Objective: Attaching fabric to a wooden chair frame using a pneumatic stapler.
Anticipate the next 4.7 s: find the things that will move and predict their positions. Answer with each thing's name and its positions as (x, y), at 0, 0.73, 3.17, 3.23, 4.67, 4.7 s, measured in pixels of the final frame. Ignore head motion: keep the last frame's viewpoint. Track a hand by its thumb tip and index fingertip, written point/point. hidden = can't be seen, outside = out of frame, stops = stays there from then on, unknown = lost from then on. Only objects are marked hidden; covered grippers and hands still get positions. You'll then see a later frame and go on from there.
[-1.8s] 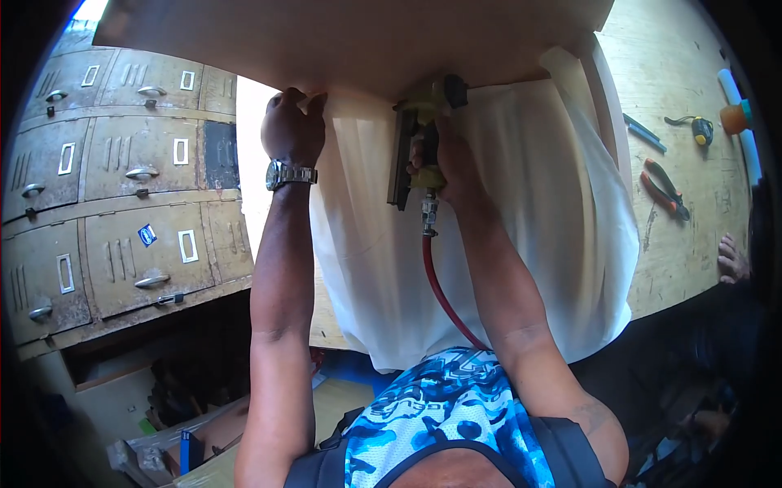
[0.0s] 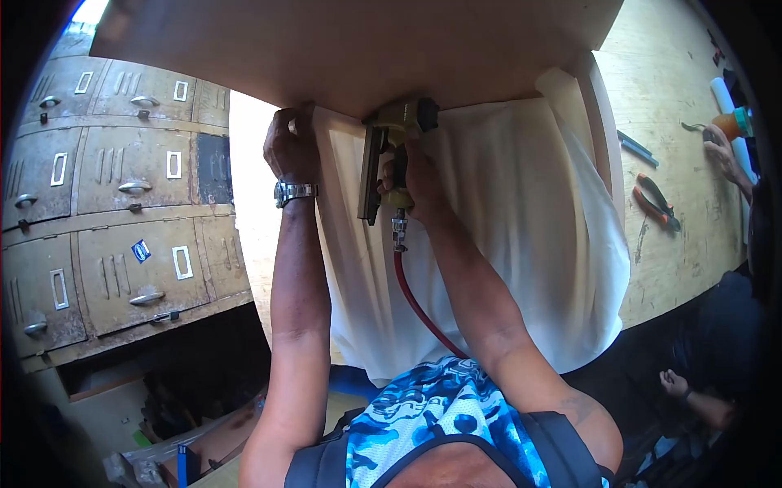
green pneumatic stapler with red hose: (392, 143) (372, 137) (353, 109) (349, 111) (439, 178) (469, 199)
white fabric sheet: (470, 226) (469, 230) (402, 235) (395, 237) (459, 234) (463, 235)
left hand: (309, 107)/(298, 112) (313, 104)/(304, 114) (308, 111)/(310, 112) (307, 116)/(308, 115) (328, 123)/(326, 128) (324, 126)/(316, 127)
right hand: (412, 131)/(391, 154) (390, 118)/(370, 147) (346, 100)/(372, 123) (343, 101)/(369, 124) (428, 172)/(448, 193) (472, 201)/(484, 218)

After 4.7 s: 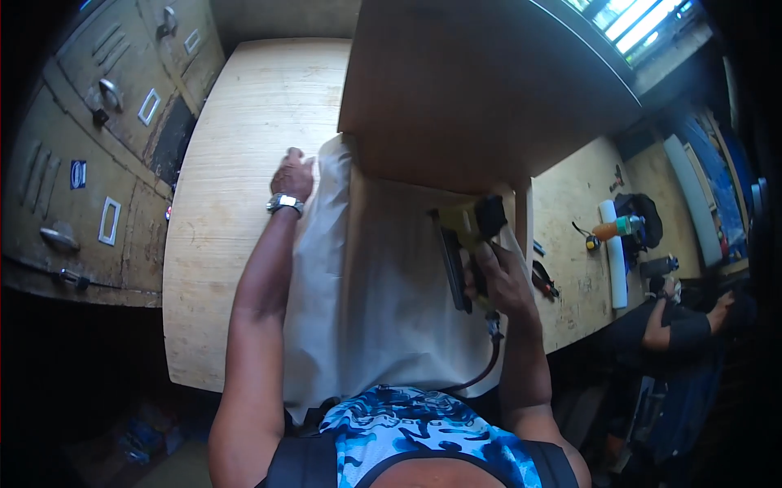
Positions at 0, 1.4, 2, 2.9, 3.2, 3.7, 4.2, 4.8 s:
green pneumatic stapler with red hose: (467, 242) (582, 344) (513, 210) (462, 206) (462, 205) (464, 207) (474, 218) (423, 189)
white fabric sheet: (397, 287) (413, 297) (410, 288) (407, 286) (406, 287) (405, 288) (405, 289) (397, 290)
left hand: (310, 158)/(299, 155) (429, 214)/(423, 196) (441, 215)/(437, 192) (429, 212)/(431, 196) (424, 211)/(424, 198) (424, 211)/(426, 198) (406, 208)/(400, 192) (401, 224)/(398, 216)
right hand: (478, 240)/(465, 257) (582, 353)/(575, 342) (518, 211)/(507, 225) (471, 196)/(461, 214) (467, 196)/(459, 217) (468, 196)/(459, 217) (479, 210)/(468, 230) (428, 196)/(437, 203)

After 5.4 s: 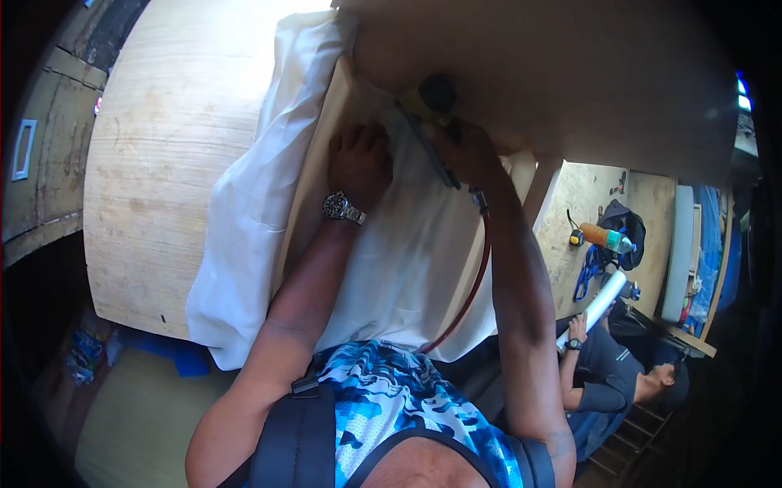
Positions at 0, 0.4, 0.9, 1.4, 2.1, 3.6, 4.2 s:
green pneumatic stapler with red hose: (431, 120) (436, 249) (544, 340) (512, 276) (538, 273) hidden hidden
white fabric sheet: (367, 238) (387, 225) (395, 230) (379, 222) (395, 216) stops
left hand: (385, 151)/(387, 139) (383, 132)/(384, 124) (451, 154)/(451, 148) (478, 193)/(478, 178) (485, 196)/(489, 186) (514, 204)/(500, 157) (522, 213)/(507, 160)
right hand: (432, 127)/(435, 122) (422, 285)/(453, 245) (529, 371)/(531, 341) (495, 291)/(513, 283) (566, 164)/(566, 169) (561, 173)/(566, 179) (559, 161)/(563, 168)

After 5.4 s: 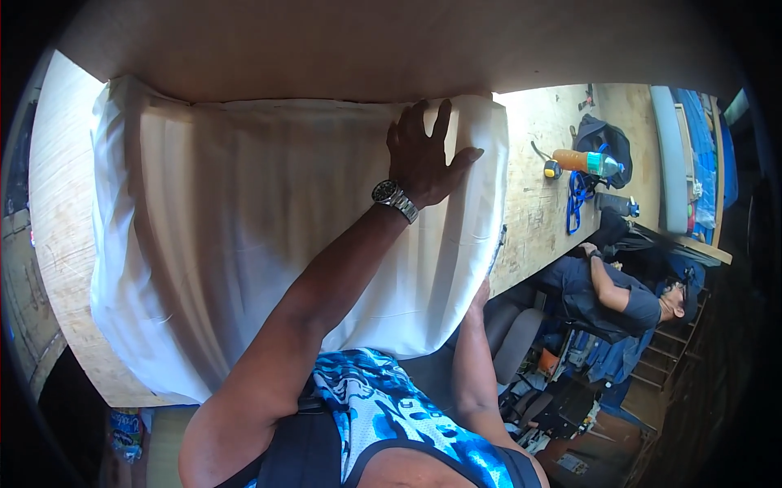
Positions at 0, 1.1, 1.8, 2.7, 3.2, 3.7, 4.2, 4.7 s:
green pneumatic stapler with red hose: hidden (448, 158) (441, 127) (432, 171) (425, 213) (421, 145) (435, 129) (386, 158)
white fabric sheet: (305, 226) (310, 219) (295, 221) (292, 221) (305, 221) (294, 218) (291, 215) (301, 212)
left hand: (476, 152)/(440, 102) (453, 165)/(453, 138) (453, 162)/(445, 132) (454, 165)/(454, 144) (431, 134)/(428, 117) (364, 100)/(386, 98) (366, 103)/(387, 99) (264, 89)/(285, 94)
right hand: (462, 265)/(468, 264) (433, 188)/(457, 141) (435, 147)/(466, 116) (417, 203)/(455, 161) (369, 244)/(409, 205) (385, 165)/(429, 126) (399, 148)/(445, 120) (361, 182)/(401, 136)

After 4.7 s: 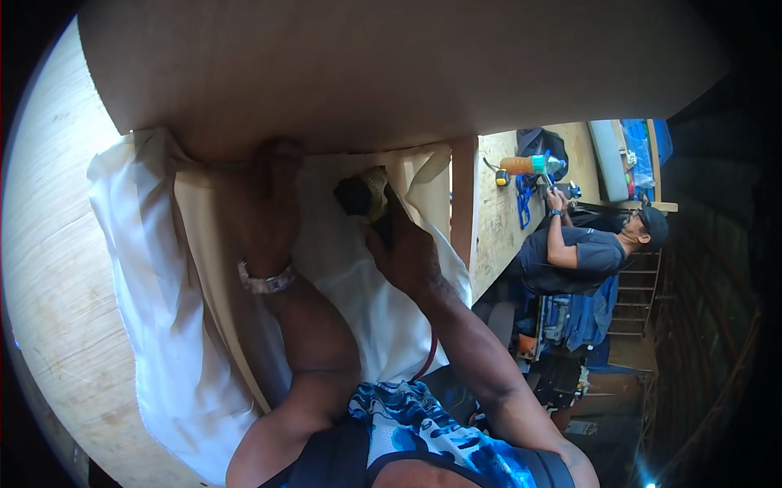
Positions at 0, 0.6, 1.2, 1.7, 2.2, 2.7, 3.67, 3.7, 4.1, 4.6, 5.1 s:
green pneumatic stapler with red hose: (370, 200) (393, 167) (423, 194) (426, 188) (415, 178) (476, 261) (462, 274) (467, 274) (476, 288) stops
white fabric sheet: (305, 266) (302, 264) (310, 269) (304, 268) (307, 268) (339, 280) (348, 307) (350, 308) (356, 305) (327, 265) (344, 283)
left hand: (283, 151)/(297, 153) (217, 154)/(251, 148) (206, 158)/(253, 148) (201, 159)/(250, 149) (199, 158)/(252, 147) (195, 150)/(241, 143) (468, 198)/(459, 184) (472, 205)/(463, 189) (479, 246)/(479, 226) (433, 173)/(430, 166) (472, 176)/(472, 146)
right hand: (371, 230)/(398, 183) (383, 198)/(413, 175) (440, 192)/(422, 201) (431, 188)/(419, 204) (407, 185)/(407, 195) (478, 281)/(462, 282) (442, 287)/(455, 266) (448, 283)/(457, 266) (471, 188)/(486, 166) (465, 127)/(459, 132) (475, 131)/(466, 145)

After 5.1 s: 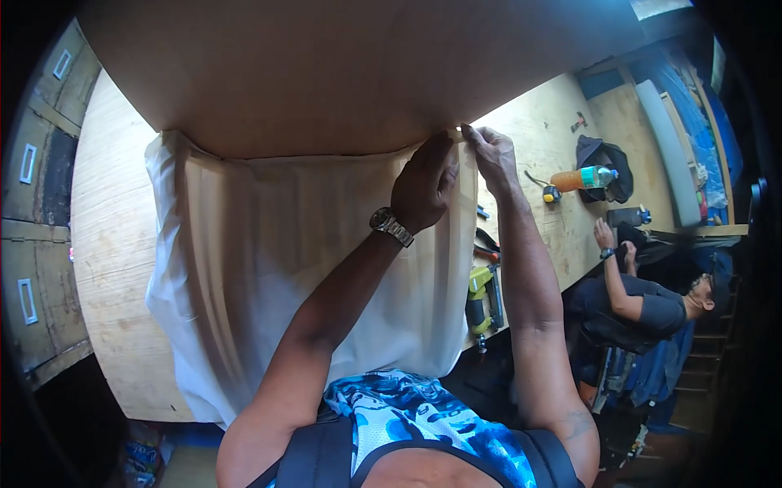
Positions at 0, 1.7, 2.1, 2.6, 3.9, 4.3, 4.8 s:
green pneumatic stapler with red hose: (483, 299) (528, 270) (516, 156) (482, 143) (512, 283) (507, 306) (507, 306)
white fabric sheet: (320, 262) (317, 283) (307, 282) (305, 287) (310, 302) (319, 318) (321, 300)
left hand: (453, 168)/(449, 137) (408, 174)/(417, 131) (418, 170)/(424, 143) (417, 171)/(420, 162) (214, 414)/(188, 410) (270, 414)/(244, 410) (252, 384)/(255, 369)
right hand: (464, 124)/(462, 141) (521, 291)/(511, 280) (521, 156)/(510, 167) (477, 136)/(479, 153) (506, 286)/(516, 270) (435, 362)/(457, 341) (345, 392)/(335, 381)

